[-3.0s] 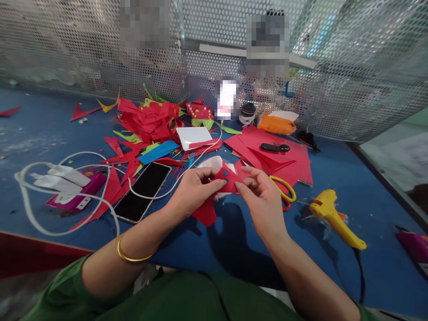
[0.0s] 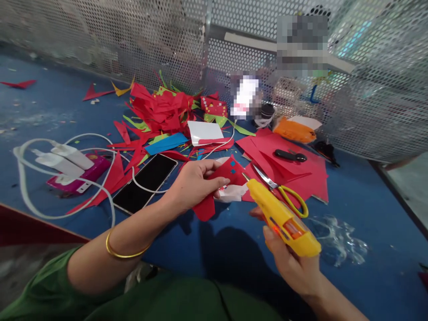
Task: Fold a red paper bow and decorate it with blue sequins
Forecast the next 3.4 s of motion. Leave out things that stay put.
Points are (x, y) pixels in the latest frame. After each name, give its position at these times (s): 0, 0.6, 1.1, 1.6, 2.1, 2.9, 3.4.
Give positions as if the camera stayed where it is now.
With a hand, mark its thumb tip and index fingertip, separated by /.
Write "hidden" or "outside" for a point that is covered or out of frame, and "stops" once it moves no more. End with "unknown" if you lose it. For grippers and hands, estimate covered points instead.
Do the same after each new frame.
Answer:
yellow hot glue gun: (281, 218) (267, 226) stops
right hand: (262, 225)/(256, 212) (253, 227)/(253, 224) (250, 225)/(252, 224) (250, 225)/(254, 228) (250, 224)/(255, 228) (251, 223)/(256, 230) (251, 223)/(257, 231)

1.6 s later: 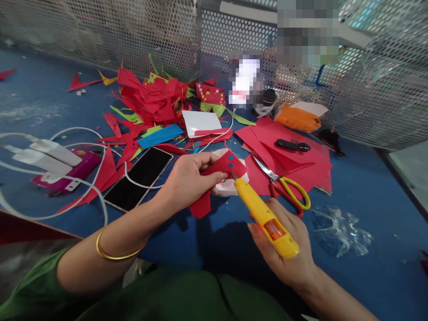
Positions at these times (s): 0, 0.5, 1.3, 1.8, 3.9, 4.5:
yellow hot glue gun: (266, 218) (266, 218) (265, 216) (267, 217) (335, 211) (367, 222)
left hand: (230, 174)/(227, 174) (230, 175)/(227, 174) (230, 175)/(226, 175) (231, 175)/(226, 175) (229, 173)/(225, 170) (229, 164)/(225, 160)
right hand: (250, 221)/(254, 223) (250, 220)/(255, 223) (251, 218)/(257, 225) (251, 219)/(257, 226) (308, 218)/(287, 215) (348, 222)/(360, 231)

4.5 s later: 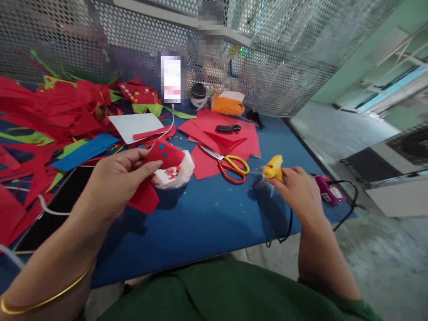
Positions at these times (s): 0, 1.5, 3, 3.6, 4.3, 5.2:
red paper bow piece: (154, 162) (127, 153) (154, 164) (165, 166) (167, 174) (170, 168)
yellow hot glue gun: (274, 169) (260, 178) stops
left hand: (165, 160)/(163, 158) (133, 150)/(132, 149) (163, 166)/(164, 166) (172, 171)/(162, 159) (177, 176)/(177, 179) (176, 176)/(177, 180)
right hand: (268, 175)/(276, 177) (179, 160)/(183, 165) (184, 165)/(187, 168) (191, 162)/(192, 166) (185, 170)/(184, 175) (184, 172)/(184, 175)

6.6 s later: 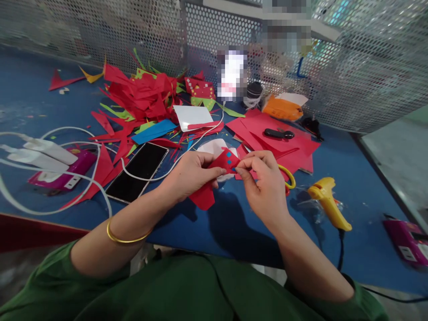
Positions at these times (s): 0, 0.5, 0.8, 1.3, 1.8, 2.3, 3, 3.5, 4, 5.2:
red paper bow piece: (218, 166) (218, 166) (218, 166) (216, 162) (220, 165) (220, 165) (222, 167) (222, 172) (223, 170) (228, 172)
blue sequin: (234, 169) (231, 172) (231, 172) (230, 165) (231, 170) (232, 170) (235, 170) (235, 171) (235, 171) (240, 176)
right hand: (242, 167)/(239, 173) (239, 168)/(238, 175) (239, 168)/(238, 175) (243, 162)/(249, 155) (232, 169)/(240, 157) (234, 168)/(240, 157) (235, 167)/(242, 155) (236, 169)/(231, 171) (282, 151)/(274, 165) (241, 159)/(242, 154)

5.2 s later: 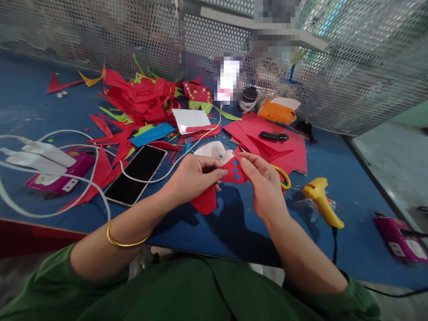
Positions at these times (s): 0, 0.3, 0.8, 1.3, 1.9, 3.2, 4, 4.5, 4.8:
red paper bow piece: (226, 173) (226, 172) (232, 188) (252, 174) (238, 175) (232, 172) stops
yellow hot glue gun: (320, 197) (320, 197) (320, 197) (320, 197) (320, 197) (284, 192) (253, 200) stops
blue sequin: (237, 177) (237, 176) (239, 196) (274, 191) (254, 189) hidden hidden hidden hidden
left hand: (228, 172)/(225, 183) (229, 172)/(225, 181) (231, 178)/(233, 179) (220, 159)/(219, 151) (221, 166)/(221, 161) (222, 171)/(223, 165) (220, 173)/(227, 167) stops
right hand: (237, 161)/(239, 156) (251, 155)/(252, 144) (235, 181)/(239, 184) (280, 171)/(277, 178) (322, 185)/(329, 175) (259, 200)/(255, 190) (240, 206)/(246, 202) (240, 204)/(248, 205) (240, 203)/(250, 205)

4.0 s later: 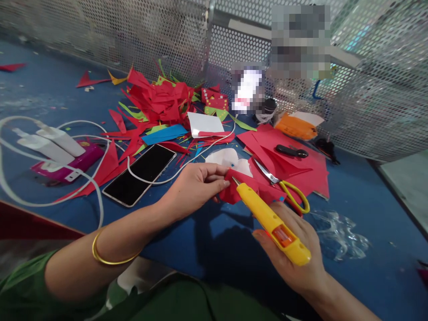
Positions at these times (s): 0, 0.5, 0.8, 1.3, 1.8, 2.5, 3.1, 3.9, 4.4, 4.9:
red paper bow piece: (246, 184) (247, 184) (247, 184) (247, 185) (247, 185) (248, 184) (248, 184) (251, 187) (243, 160) (232, 147)
yellow hot glue gun: (272, 223) (272, 225) (272, 225) (272, 226) (273, 226) (273, 226) (275, 226) (336, 208) (369, 208) (343, 221)
blue sequin: hidden hidden hidden hidden hidden hidden hidden (268, 206) (268, 177) (256, 159)
left hand: (232, 184)/(241, 178) (233, 184)/(241, 180) (233, 185)/(240, 179) (232, 185)/(241, 178) (234, 185)/(241, 179) (234, 185)/(240, 178) (234, 184)/(240, 179) (233, 182)/(236, 174) (222, 160)/(220, 149) (214, 149)/(211, 142)
right hand: (254, 228)/(261, 224) (254, 226)/(264, 228) (255, 225)/(265, 229) (253, 225)/(265, 229) (253, 224)/(265, 227) (255, 224)/(266, 227) (256, 223)/(266, 226) (314, 214)/(295, 208) (351, 218)/(360, 213) (346, 234)/(350, 224)

